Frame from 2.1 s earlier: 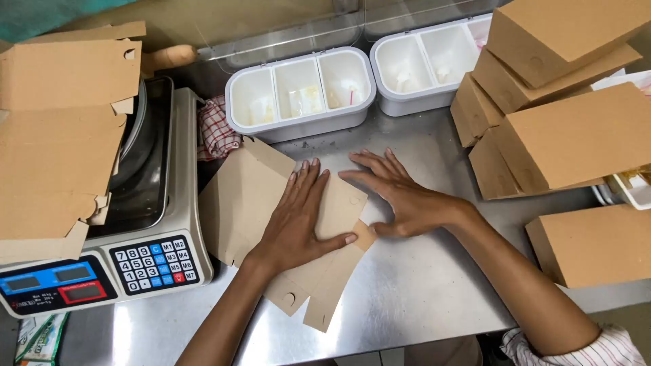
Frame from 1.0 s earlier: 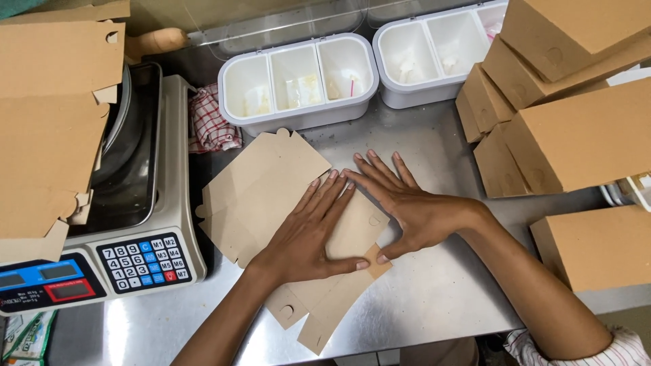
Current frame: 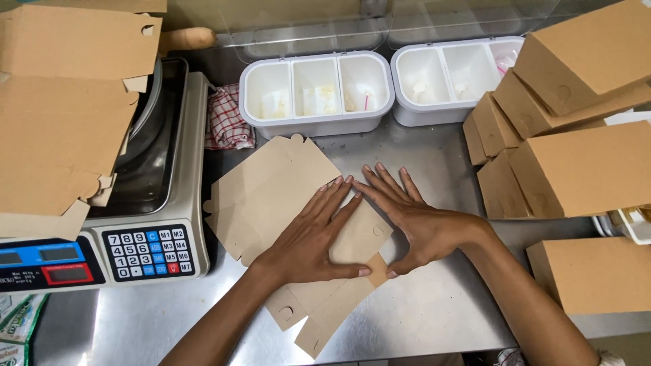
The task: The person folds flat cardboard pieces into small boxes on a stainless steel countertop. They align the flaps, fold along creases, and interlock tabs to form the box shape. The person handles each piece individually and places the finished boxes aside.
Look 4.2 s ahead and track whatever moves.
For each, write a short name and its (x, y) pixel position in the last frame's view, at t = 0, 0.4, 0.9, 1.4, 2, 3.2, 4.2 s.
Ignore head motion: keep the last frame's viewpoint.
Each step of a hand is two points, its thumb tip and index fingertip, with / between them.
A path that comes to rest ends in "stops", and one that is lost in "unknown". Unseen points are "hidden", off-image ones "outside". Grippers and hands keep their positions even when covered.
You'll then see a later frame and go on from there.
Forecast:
left hand: (369, 274)/(362, 191) (369, 275)/(363, 191) (368, 274)/(363, 192) (367, 273)/(360, 192) (369, 275)/(362, 192) (367, 274)/(361, 192) (369, 282)/(363, 204)
right hand: (384, 281)/(352, 180) (380, 276)/(352, 182) (382, 284)/(350, 183) (373, 260)/(350, 183) (372, 265)/(350, 182) (382, 279)/(351, 182) (383, 278)/(354, 188)

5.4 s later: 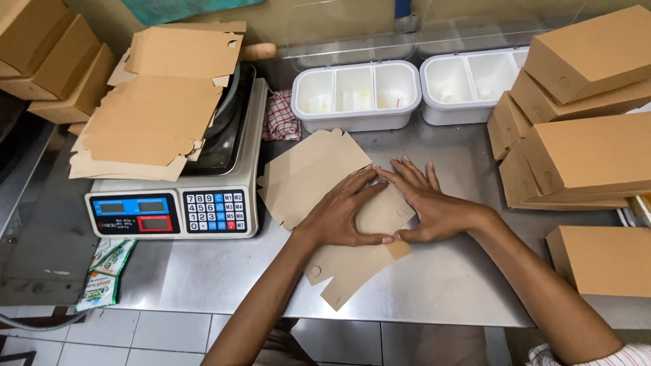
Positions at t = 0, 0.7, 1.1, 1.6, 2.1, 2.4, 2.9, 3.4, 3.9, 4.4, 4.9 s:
left hand: (390, 246)/(388, 185) (386, 245)/(383, 191) (368, 239)/(363, 213) (321, 321)/(316, 294) (333, 304)/(334, 285) (339, 296)/(341, 280) (343, 287)/(342, 275) (353, 288)/(325, 248) (342, 279)/(320, 248) (353, 291)/(321, 241) (341, 278)/(318, 241)
right hand: (395, 243)/(378, 173) (399, 247)/(369, 181) (395, 245)/(361, 187) (390, 239)/(340, 223) (389, 239)/(340, 223) (368, 243)/(337, 229) (349, 271)/(331, 226) stops

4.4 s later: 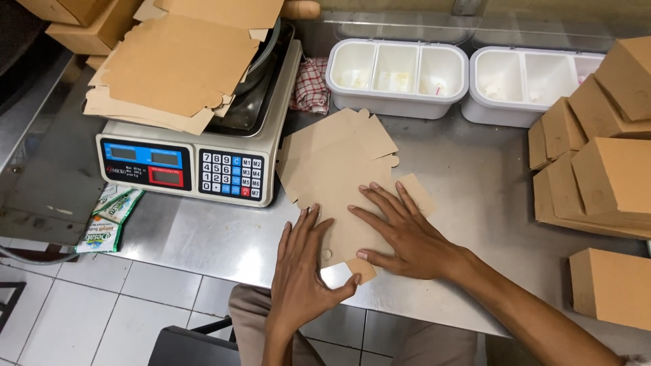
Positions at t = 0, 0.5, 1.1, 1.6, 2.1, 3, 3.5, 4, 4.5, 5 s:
left hand: (360, 275)/(334, 220) (350, 260)/(332, 219) (357, 268)/(334, 220) (347, 259)/(337, 221) (357, 271)/(344, 226) (355, 268)/(341, 230) (355, 266)/(342, 232) (350, 261)/(342, 233) (354, 266)/(345, 232) (350, 262)/(340, 231)

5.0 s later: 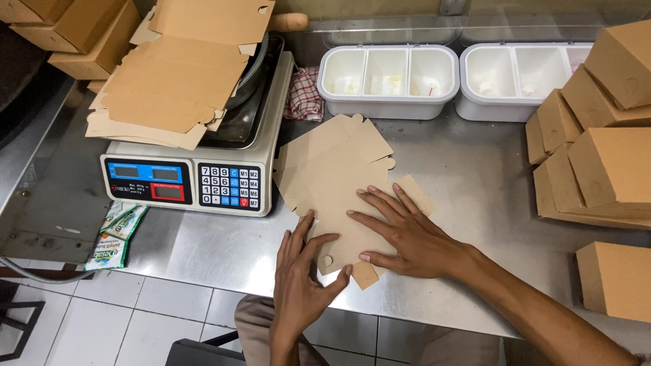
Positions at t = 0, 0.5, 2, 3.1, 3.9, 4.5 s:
left hand: (350, 267)/(339, 237) (357, 274)/(338, 235) (348, 283)/(349, 271) (333, 254)/(320, 248) (344, 267)/(340, 247) (373, 252)/(374, 234)
right hand: (362, 257)/(346, 213) (362, 257)/(345, 213) (391, 202)/(403, 222) (399, 214)/(384, 202) (404, 219)/(386, 199) (403, 210)/(387, 191)

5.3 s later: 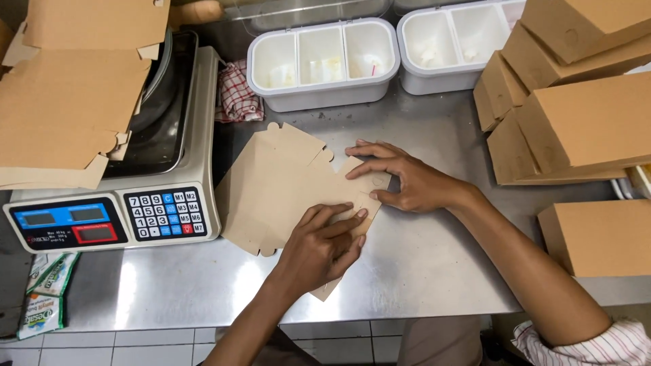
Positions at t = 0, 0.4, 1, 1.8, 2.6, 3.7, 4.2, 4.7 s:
left hand: (365, 237)/(348, 252) (357, 231)/(356, 236) (341, 265)/(371, 229) (307, 273)/(357, 234) (328, 298)/(359, 237) (332, 259)/(355, 236) (324, 256)/(349, 224) (323, 254)/(351, 228)
right hand: (377, 197)/(349, 181) (366, 193)/(349, 177) (380, 203)/(351, 185) (364, 198)/(348, 181) (364, 197)/(349, 182) (344, 230)/(325, 224) (340, 273)/(301, 223) (334, 266)/(304, 220)

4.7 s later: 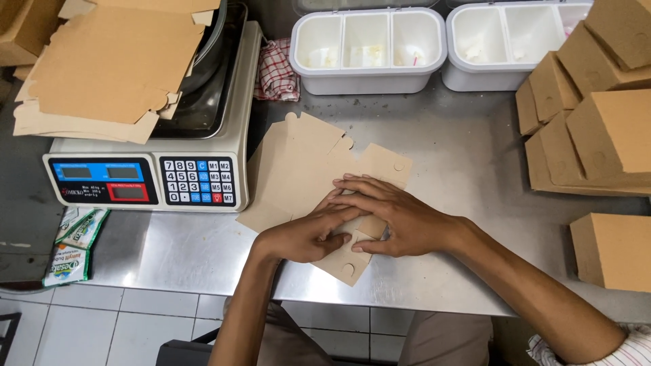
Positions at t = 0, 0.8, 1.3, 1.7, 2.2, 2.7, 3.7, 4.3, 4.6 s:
flat cardboard box blank: (320, 190) (325, 196) (330, 199) (339, 198) (342, 202) (353, 202) (336, 204) stops
left hand: (345, 239)/(375, 216) (351, 245)/(376, 217) (381, 257)/(369, 210) (389, 290)/(397, 241) (424, 302)/(408, 266) (415, 299)/(387, 253) (375, 264)/(364, 253) stops
right hand: (356, 251)/(331, 203) (369, 270)/(334, 204) (385, 205)/(382, 162) (422, 173)/(388, 172) (410, 166)/(399, 155) (396, 187)/(381, 185) (374, 265)/(358, 168) (371, 215)/(356, 169) (373, 212)/(358, 168)

